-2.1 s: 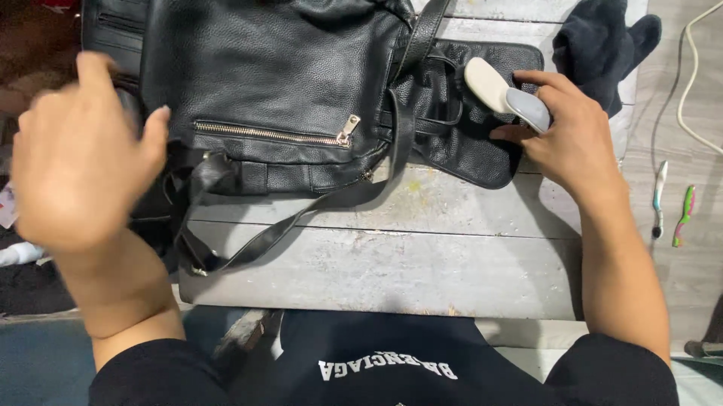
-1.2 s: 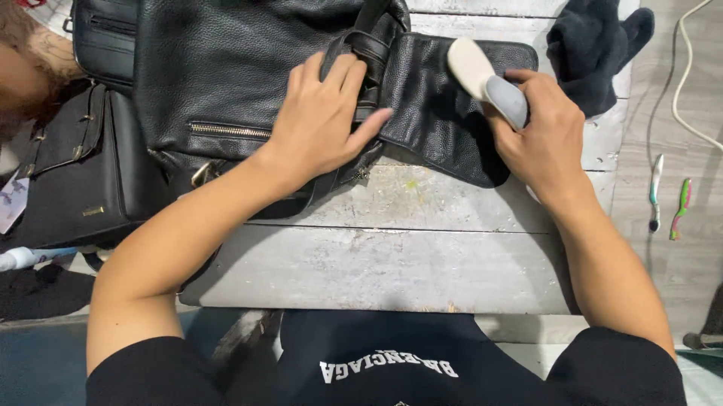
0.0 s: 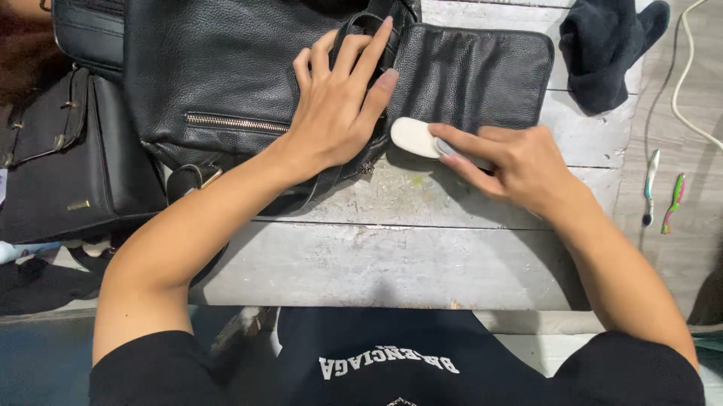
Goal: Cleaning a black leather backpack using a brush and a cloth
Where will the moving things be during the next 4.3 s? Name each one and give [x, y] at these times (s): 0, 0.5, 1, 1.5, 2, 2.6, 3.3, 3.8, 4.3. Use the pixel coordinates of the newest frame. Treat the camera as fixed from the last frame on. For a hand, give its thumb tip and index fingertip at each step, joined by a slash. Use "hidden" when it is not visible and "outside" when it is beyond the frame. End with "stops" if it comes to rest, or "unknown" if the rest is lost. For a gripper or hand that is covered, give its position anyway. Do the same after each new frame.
white brush with black bristles: [445, 147] [461, 146] [474, 93] [495, 63] [514, 89] [523, 116] [554, 104] [528, 200] [498, 193]
left hand: [390, 79]/[386, 22] [405, 96]/[413, 54] [414, 109]/[422, 61] [416, 120]/[423, 62] [415, 120]/[424, 65] [423, 132]/[421, 61] [422, 131]/[424, 60] [419, 130]/[424, 60] [420, 122]/[420, 59]
right hand: [448, 156]/[433, 127] [465, 157]/[450, 120] [475, 104]/[473, 62] [491, 69]/[496, 37] [515, 100]/[518, 63] [522, 125]/[522, 89] [554, 113]/[564, 79] [530, 216]/[528, 177] [494, 210]/[494, 173]

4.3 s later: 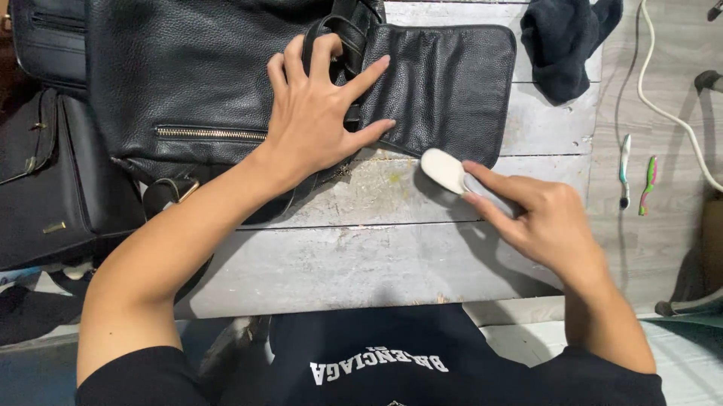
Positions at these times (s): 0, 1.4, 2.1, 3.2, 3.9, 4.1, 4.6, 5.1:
white brush with black bristles: [471, 185] [406, 244] stops
dark gray cloth: [566, 43] [464, 51] [387, 54] [419, 132] [434, 104] [429, 44] [461, 58] [455, 98]
left hand: [391, 120]/[386, 59] [354, 75]/[349, 18] [341, 90]/[353, 21] [375, 93]/[387, 42] [375, 94]/[385, 42] [375, 93]/[385, 41] [380, 96]/[397, 73] [393, 125]/[397, 75]
right hand: [469, 201]/[466, 166] [455, 53]/[462, 36] [376, 61]/[377, 46] [403, 136]/[403, 119] [421, 109]/[428, 94] [410, 58]/[421, 45] [447, 62]/[453, 41] [439, 104]/[448, 86]

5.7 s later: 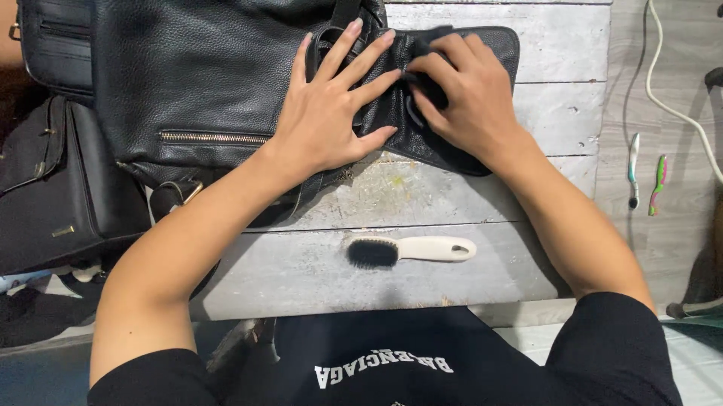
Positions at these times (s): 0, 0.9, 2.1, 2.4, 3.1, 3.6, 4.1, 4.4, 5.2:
black leather backpack: [271, 86] [272, 86] [270, 86] [273, 85] [267, 79] [276, 77] [264, 84] [271, 81] [301, 74]
dark gray cloth: [427, 79] [422, 107] [476, 140] [494, 107] [550, 5] [542, 10] [543, 16] [541, 16] [590, 23]
left hand: [392, 130]/[399, 71] [395, 139]/[399, 61] [395, 137]/[399, 59] [399, 137]/[402, 65] [387, 81]/[378, 9] [433, 173]/[443, 174] [412, 103]/[435, 91] [362, 130]/[325, 120] [368, 117]/[348, 135]
right hand: [414, 83]/[414, 66] [411, 106]/[411, 93] [471, 141]/[472, 130] [495, 115]/[494, 99] outside [511, 10]/outside [509, 14]/outside [501, 20]/outside [478, 62]/[443, 63]

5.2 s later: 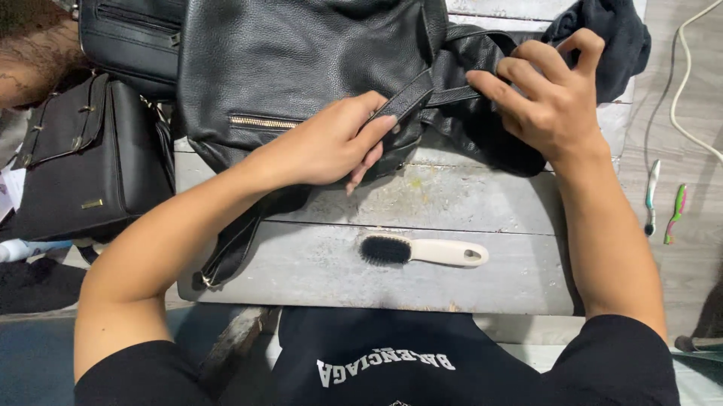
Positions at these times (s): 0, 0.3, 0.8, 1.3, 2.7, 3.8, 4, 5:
black leather backpack: [337, 74] [340, 74] [340, 79] [340, 75] [342, 72] [381, 90] [383, 89] [445, 71]
white brush with black bristles: [424, 251] [424, 251] [424, 251] [424, 251] [419, 251] [533, 141] [687, 64] [689, 114]
dark gray cloth: [608, 43] [608, 43] [608, 43] [608, 43] [608, 43] [608, 43] [608, 43] [698, 47]
left hand: [395, 120]/[373, 136] [357, 162]/[317, 191] [183, 180]/[209, 178] unknown
right hand: [505, 76]/[470, 74] [508, 77]/[472, 78] [506, 79]/[469, 80] [503, 76]/[474, 80] [428, 268]/[431, 241] [521, 151]/[518, 144] [633, 69]/[649, 61] outside

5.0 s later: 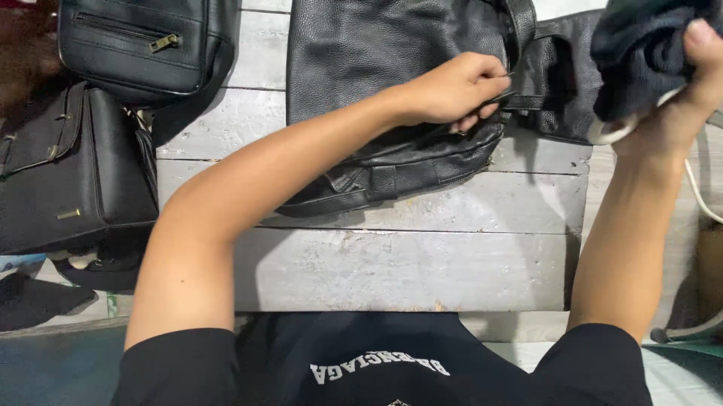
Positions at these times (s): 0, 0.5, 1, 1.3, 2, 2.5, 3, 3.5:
black leather backpack: [424, 77] [432, 75] [436, 72] [436, 72] [437, 72] [441, 73] [441, 73] [430, 73]
white brush with black bristles: [644, 115] [424, 188] [385, 189] [537, 91] [498, 131] [555, 113] [528, 94] [476, 119]
dark gray cloth: [646, 54] [378, 205] [325, 161] [245, 44] [251, 92] stops
left hand: [508, 83]/[493, 96] [371, 106]/[355, 118] [336, 199]/[383, 141] [275, 55]/[251, 11] [505, 68]/[477, 106] [467, 106]/[484, 98] [445, 101]/[427, 117] [415, 102]/[399, 127]
right hand: [696, 29]/[657, 4] [401, 235]/[398, 188] [352, 208]/[361, 140] [477, 89]/[493, 79] [480, 106]/[496, 111] [547, 128]/[554, 91] [532, 116]/[540, 59] [475, 136]/[484, 97]

